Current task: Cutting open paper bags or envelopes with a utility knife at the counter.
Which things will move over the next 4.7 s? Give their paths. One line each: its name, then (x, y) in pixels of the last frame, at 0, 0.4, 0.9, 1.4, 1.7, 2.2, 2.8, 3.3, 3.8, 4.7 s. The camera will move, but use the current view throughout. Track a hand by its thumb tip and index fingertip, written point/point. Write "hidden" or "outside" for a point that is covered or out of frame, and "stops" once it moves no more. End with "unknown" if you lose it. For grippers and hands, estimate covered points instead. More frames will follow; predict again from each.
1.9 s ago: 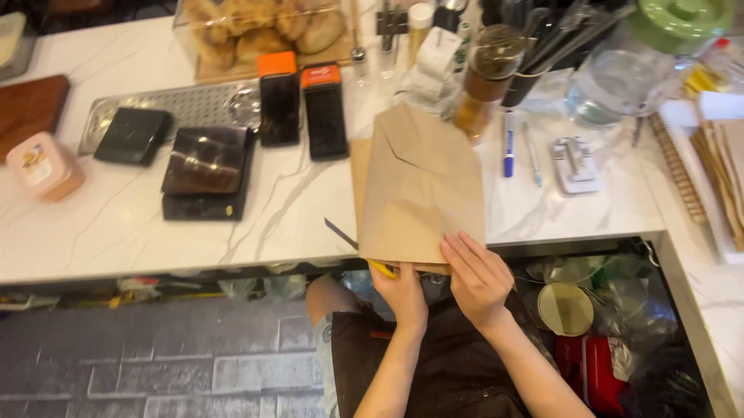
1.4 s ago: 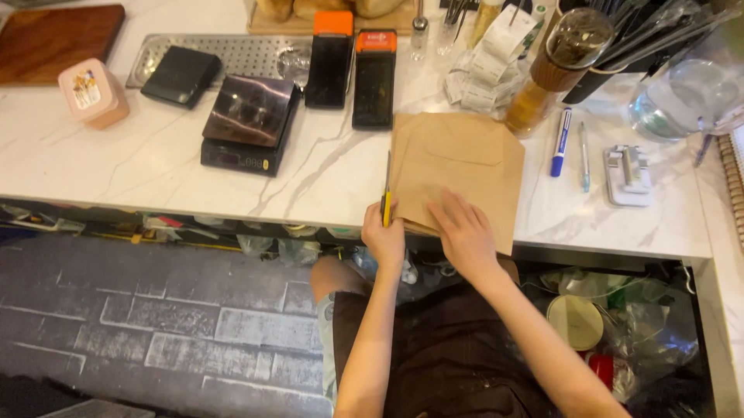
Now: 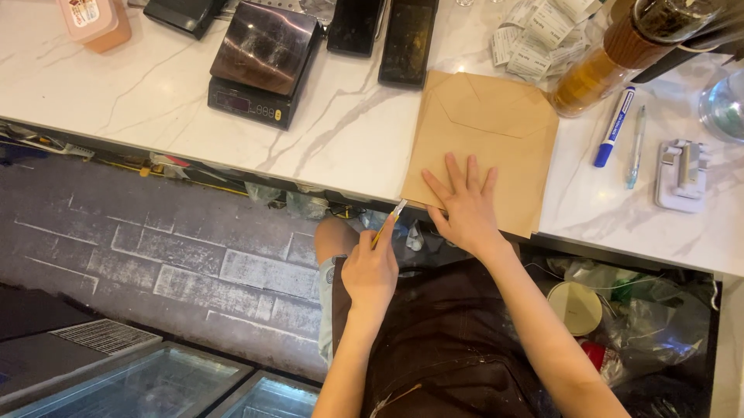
yellow utility knife: (387, 225) (386, 220) (389, 205) (393, 189) (395, 183) (397, 176) (371, 192) (387, 195) (391, 194) (370, 171)
left hand: (386, 241)/(389, 216) (384, 233)/(385, 212) (382, 221)/(386, 202) (386, 208)/(389, 187) (389, 199)/(392, 180) (391, 193)/(393, 174) (367, 210)/(367, 189) (380, 212)/(384, 194) (387, 206)/(391, 190) (366, 195)/(367, 174)
right hand: (431, 209)/(426, 171) (428, 209)/(428, 167) (428, 208)/(429, 166) (427, 207)/(432, 164) (426, 207)/(432, 163) (427, 207)/(432, 163) (433, 203)/(432, 165) (442, 199)/(438, 164) (438, 196)/(437, 163) (439, 204)/(435, 164)

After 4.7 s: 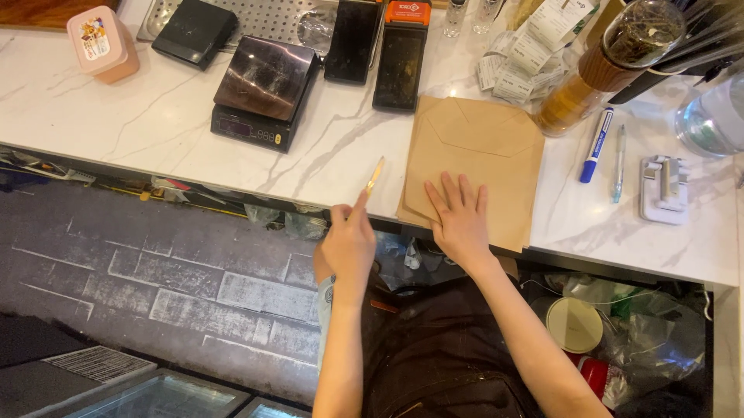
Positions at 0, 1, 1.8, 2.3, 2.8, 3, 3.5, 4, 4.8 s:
yellow utility knife: (367, 189) (398, 244) (393, 252) (375, 247) (384, 245) (384, 244) (386, 228) (387, 216) (393, 198)
left hand: (364, 211)/(364, 192) (400, 251)/(395, 230) (394, 259)/(384, 242) (376, 256)/(365, 240) (385, 254)/(374, 237) (385, 252)/(374, 236) (385, 240)/(377, 223) (386, 227)/(379, 209) (393, 208)/(385, 189)
right hand: (434, 220)/(429, 182) (504, 208)/(579, 203) (469, 221)/(458, 196) (464, 221)/(456, 197) (470, 228)/(451, 194) (448, 227)/(431, 197) stops

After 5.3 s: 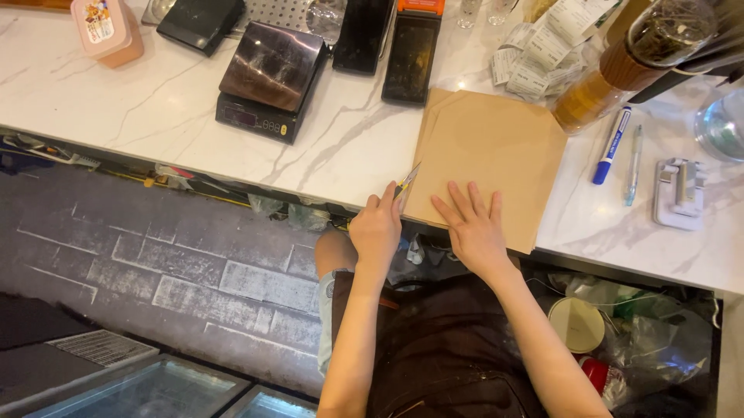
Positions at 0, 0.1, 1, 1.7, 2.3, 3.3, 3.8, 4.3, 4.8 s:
yellow utility knife: (400, 189) (399, 191) (476, 260) (622, 328) (571, 308) (414, 268) (424, 276) (430, 281) (398, 215)
brown paper bag: (487, 168) (487, 170) (676, 223) outside outside stops
left hand: (398, 201)/(392, 182) (398, 202)/(391, 183) (481, 268)/(480, 246) (618, 334)/(625, 315) (581, 313)/(587, 292) (422, 272)/(417, 254) (429, 280)/(424, 261) (437, 284)/(435, 263) (407, 218)/(401, 212)
right hand: (455, 226)/(437, 196) (455, 226)/(437, 197) (710, 306)/(722, 283) outside (653, 273)/(660, 253) (514, 155)/(545, 105) (506, 153)/(513, 91) (502, 158)/(511, 95) (549, 115)/(556, 102)

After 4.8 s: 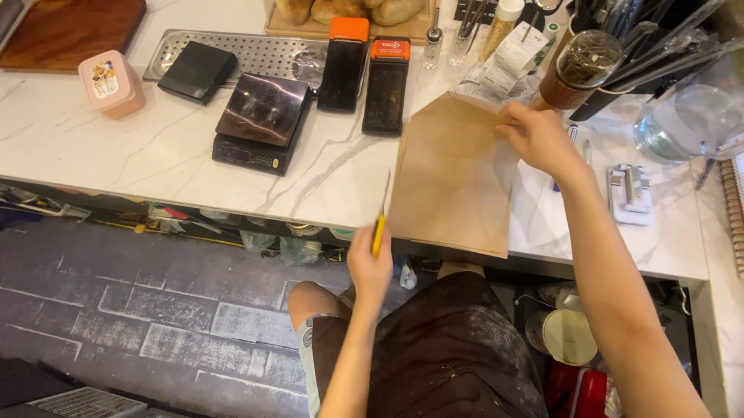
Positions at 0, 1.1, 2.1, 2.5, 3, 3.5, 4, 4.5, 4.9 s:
yellow utility knife: (379, 228) (391, 173) (397, 193) (416, 220) (410, 223) (399, 257) (396, 260) (391, 255) (390, 250)
brown paper bag: (455, 174) (449, 196) (465, 186) (471, 180) (469, 184) (466, 183) stops
left hand: (387, 229)/(381, 225) (416, 179)/(396, 161) (413, 205)/(409, 202) (445, 231)/(424, 206) (439, 233)/(415, 202) (392, 274)/(388, 255) (393, 276)/(391, 259) (390, 269)/(387, 251) (389, 263)/(387, 245)
right hand: (499, 131)/(503, 119) (489, 175)/(480, 159) (460, 249)/(461, 207) (462, 248)/(459, 210) (465, 242)/(459, 214) (441, 228)/(429, 205) (437, 232)/(425, 206) (418, 236)/(417, 203) (413, 240)/(420, 202)

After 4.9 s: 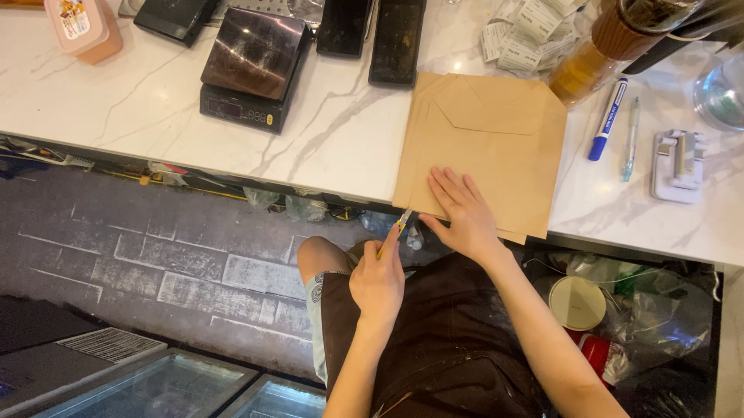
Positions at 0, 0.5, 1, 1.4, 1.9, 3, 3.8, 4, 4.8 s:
yellow utility knife: (396, 230) (400, 215) (400, 209) (401, 198) (403, 189) (404, 178) (404, 221) (429, 220) (382, 209)
brown paper bag: (486, 153) (487, 153) (489, 154) (489, 155) (489, 155) (490, 156) (496, 132) (491, 125) (458, 148)
left hand: (395, 244)/(393, 225) (395, 233)/(394, 215) (394, 227)/(393, 210) (395, 216)/(394, 200) (397, 203)/(397, 187) (397, 195)/(397, 180) (434, 229)/(400, 202) (466, 236)/(414, 192) (381, 229)/(374, 204)
right hand: (423, 219)/(432, 176) (423, 215)/(433, 175) (422, 213)/(434, 177) (423, 210)/(434, 176) (423, 211)/(434, 175) (424, 211)/(435, 175) (535, 153)/(523, 149) (547, 160)/(543, 149) (445, 212)/(427, 177)

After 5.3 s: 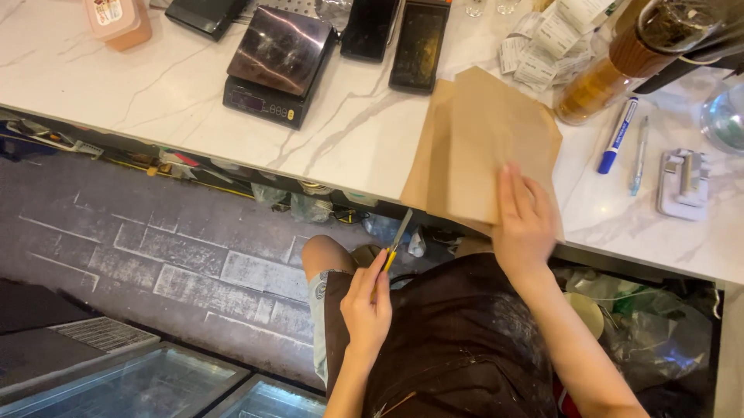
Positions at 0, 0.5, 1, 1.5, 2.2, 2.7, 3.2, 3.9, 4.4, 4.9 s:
yellow utility knife: (391, 255) (398, 237) (393, 215) (392, 206) (390, 198) (392, 194) (394, 181) (399, 169) (400, 163) (374, 156)
brown paper bag: (500, 149) (480, 147) stops
left hand: (382, 272)/(382, 251) (392, 250)/(394, 231) (386, 232)/(387, 212) (385, 224)/(385, 204) (383, 214)/(383, 195) (384, 212)/(385, 193) (388, 197)/(389, 179) (394, 182)/(392, 166) (393, 179)/(393, 162) (370, 176)/(371, 154)
right hand: (509, 206)/(506, 168) (445, 196)/(437, 162) (446, 200)/(438, 166) (445, 198)/(429, 169) (438, 197)/(425, 169) (433, 199)/(416, 174) stops

